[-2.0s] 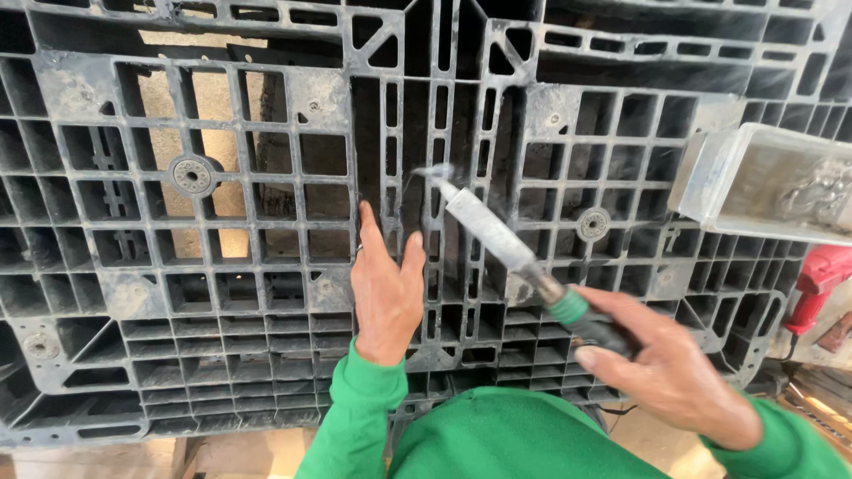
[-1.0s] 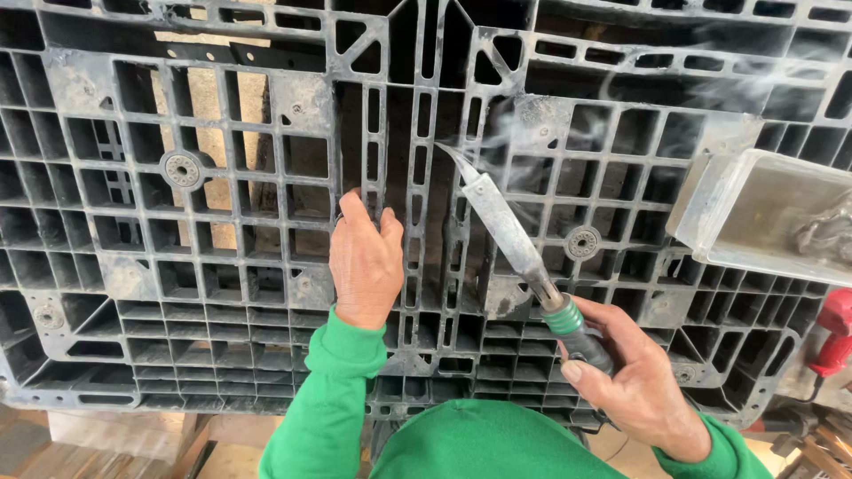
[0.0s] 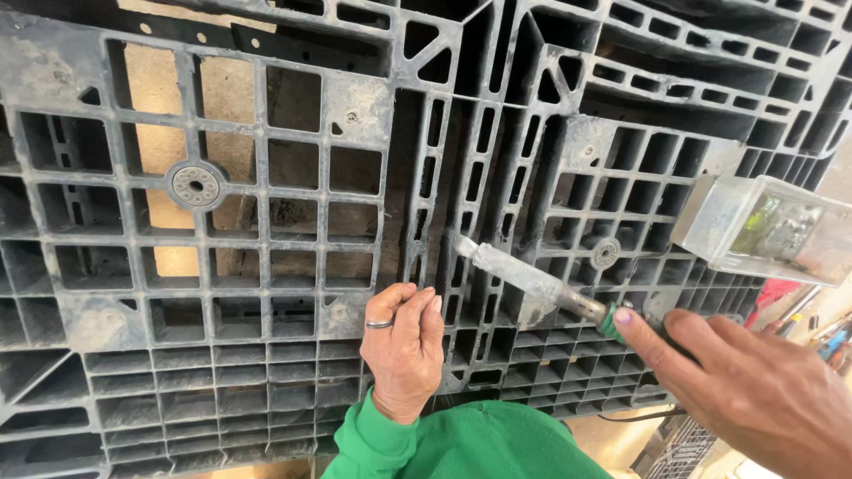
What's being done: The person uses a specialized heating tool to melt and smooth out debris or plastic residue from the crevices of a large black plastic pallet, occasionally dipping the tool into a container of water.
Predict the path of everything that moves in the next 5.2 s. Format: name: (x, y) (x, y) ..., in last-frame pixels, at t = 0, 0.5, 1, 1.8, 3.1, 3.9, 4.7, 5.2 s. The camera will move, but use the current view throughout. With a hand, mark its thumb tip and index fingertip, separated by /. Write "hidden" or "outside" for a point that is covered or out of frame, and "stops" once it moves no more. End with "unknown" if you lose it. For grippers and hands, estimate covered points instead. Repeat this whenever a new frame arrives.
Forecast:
soldering iron with green and black handle: (572, 301) (577, 315) (580, 306) (550, 298) (599, 313) (560, 342) (516, 325) (516, 289)
left hand: (437, 299)/(429, 290) (434, 295)/(427, 284) (434, 302)/(427, 288) (434, 285)/(405, 246) (424, 283)/(401, 237) (429, 256)/(385, 222) (408, 292)/(376, 244) (407, 287)/(368, 236)
right hand: (679, 377)/(629, 322) (705, 393)/(636, 323) (701, 375)/(633, 313) (680, 361)/(602, 313) (647, 423)/(643, 338) (581, 437)/(575, 378) (574, 388)/(558, 334) (653, 354)/(563, 303)

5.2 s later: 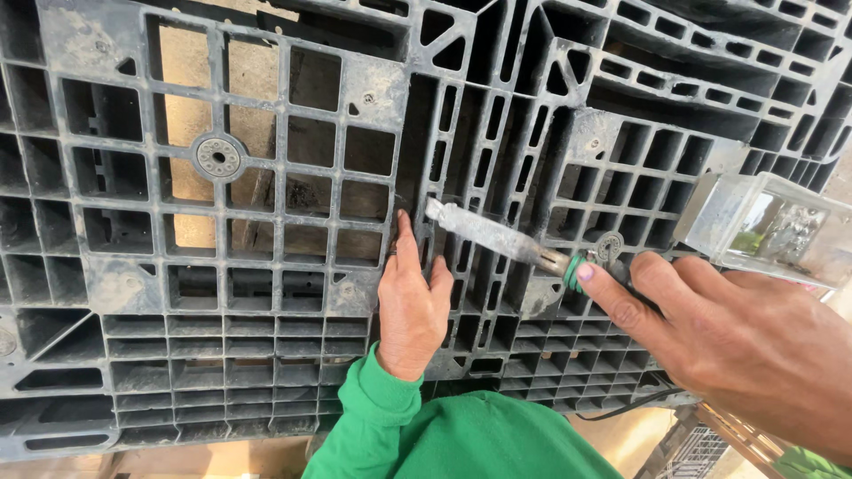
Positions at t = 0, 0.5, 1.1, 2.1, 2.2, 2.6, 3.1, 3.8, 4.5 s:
soldering iron with green and black handle: (549, 259) (559, 274) (566, 310) (541, 291) (537, 285) (535, 283) (586, 319) (452, 293) (466, 284)
left hand: (438, 260)/(400, 209) (433, 260)/(403, 209) (403, 259)/(401, 205) (400, 269)/(393, 199) (398, 268)/(392, 199) (392, 270)/(385, 197) (368, 259)/(345, 242) (314, 193)/(313, 194) (317, 190)/(313, 180)
right hand: (687, 320)/(599, 271) (689, 341)/(602, 277) (661, 387)/(619, 314) (671, 351)/(592, 297) (666, 347)/(587, 290) (652, 335)/(579, 283) (593, 407)/(600, 339) (485, 346)/(470, 300) (501, 340)/(485, 292)

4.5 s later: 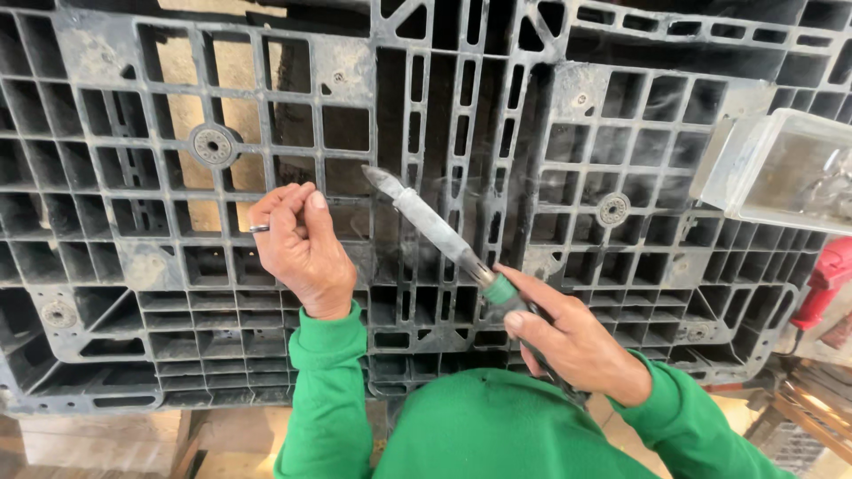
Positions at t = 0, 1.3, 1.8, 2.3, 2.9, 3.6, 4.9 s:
soldering iron with green and black handle: (475, 269) (435, 314) (428, 309) (427, 314) (428, 323) (425, 325) (423, 307)
left hand: (315, 197)/(310, 189) (336, 199)/(331, 179) (340, 197)/(334, 177) (340, 196)/(338, 176) (341, 194)/(337, 176) (336, 194)/(332, 176) (333, 191)/(327, 173)
right hand: (513, 322)/(498, 275) (473, 356)/(430, 333) (460, 352)/(425, 339) (457, 362)/(423, 349) (454, 370)/(423, 361) (455, 371)/(422, 356) (448, 354)/(422, 346)

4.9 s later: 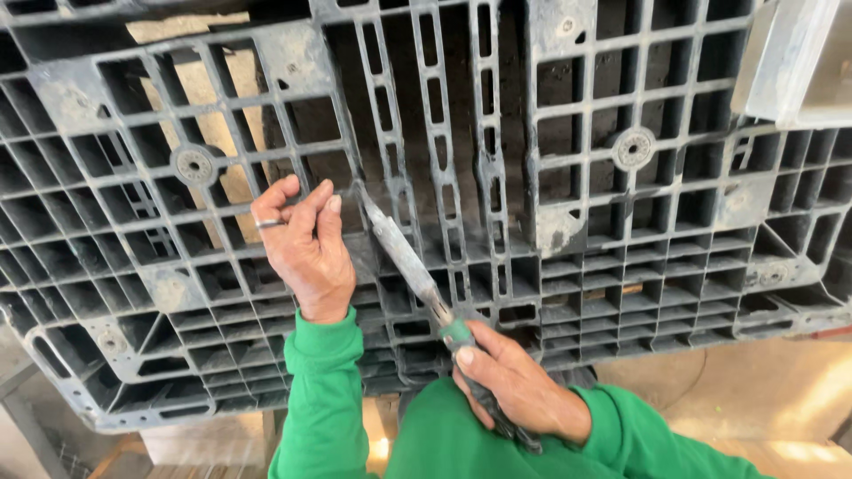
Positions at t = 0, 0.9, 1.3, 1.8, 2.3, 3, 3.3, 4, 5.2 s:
soldering iron with green and black handle: (437, 306) (475, 309) (558, 190) (430, 127) (428, 124) (419, 109) (413, 91) (556, 68) (528, 304)
left hand: (336, 202)/(327, 185) (345, 199)/(336, 180) (359, 208)/(328, 173) (358, 199)/(332, 169) (364, 200)/(339, 172) (359, 197)/(331, 168) (359, 195)/(331, 165) (377, 187)/(297, 154) (382, 289)/(362, 193)
right hand: (463, 352)/(440, 345) (507, 353)/(490, 350) (640, 212)/(605, 150) (527, 57)/(443, 70) (512, 58)/(438, 76) (499, 27)/(438, 63) (494, 20)/(423, 42) (635, 127)/(598, 40) (563, 365)/(536, 317)

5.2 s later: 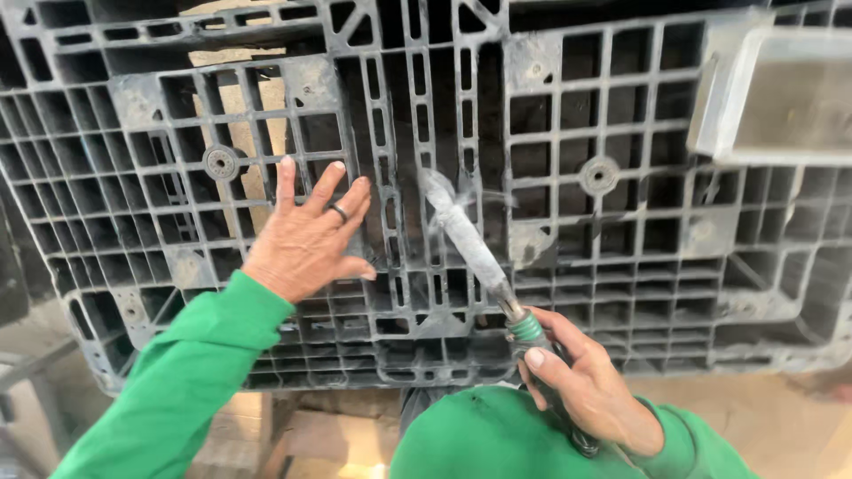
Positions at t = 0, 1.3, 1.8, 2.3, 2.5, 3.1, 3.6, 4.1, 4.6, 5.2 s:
soldering iron with green and black handle: (506, 298) (403, 279) (399, 276) (408, 280) (410, 277) (393, 267) (392, 275) (389, 272) (390, 273) (391, 257)
left hand: (377, 276)/(366, 192) (346, 53)/(343, 26) (347, 54)/(341, 27) (344, 53)/(337, 26) (342, 54)/(334, 25) (339, 56)/(332, 26) (345, 50)/(337, 20) (339, 52)/(332, 23) stops
right hand: (532, 353)/(514, 313) (437, 309)/(406, 301) (426, 310)/(398, 302) (431, 324)/(415, 295) (433, 327)/(435, 274) (405, 318)/(417, 268) (409, 321)/(398, 290) (414, 307)/(386, 300) (415, 310)/(387, 311) (425, 286)/(388, 283)

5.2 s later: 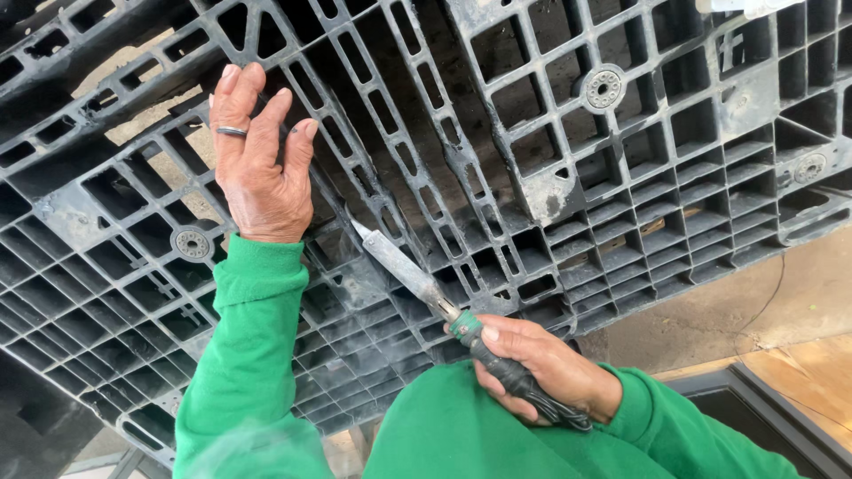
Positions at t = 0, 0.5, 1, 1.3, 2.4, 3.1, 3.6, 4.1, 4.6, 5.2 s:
soldering iron with green and black handle: (443, 305) (443, 300) (444, 300) (452, 311) (458, 311) (462, 302) (510, 295) (554, 339) (525, 328) (413, 309)
left hand: (311, 125)/(288, 98) (308, 125)/(289, 100) (313, 128)/(290, 103) (312, 124)/(291, 98) (316, 124)/(295, 100) (282, 132)/(264, 104) (393, 238)/(372, 218) (361, 214)/(288, 157) (337, 314)/(328, 305) (352, 289)/(341, 282)
right hand: (488, 329)/(449, 326) (482, 327)/(451, 330) (485, 332)/(452, 325) (493, 335)/(461, 340) (502, 337)/(476, 348) (507, 339)/(475, 331) (545, 353)/(516, 310) (591, 416)/(567, 360) (615, 391)/(564, 322) (512, 297)/(418, 282)

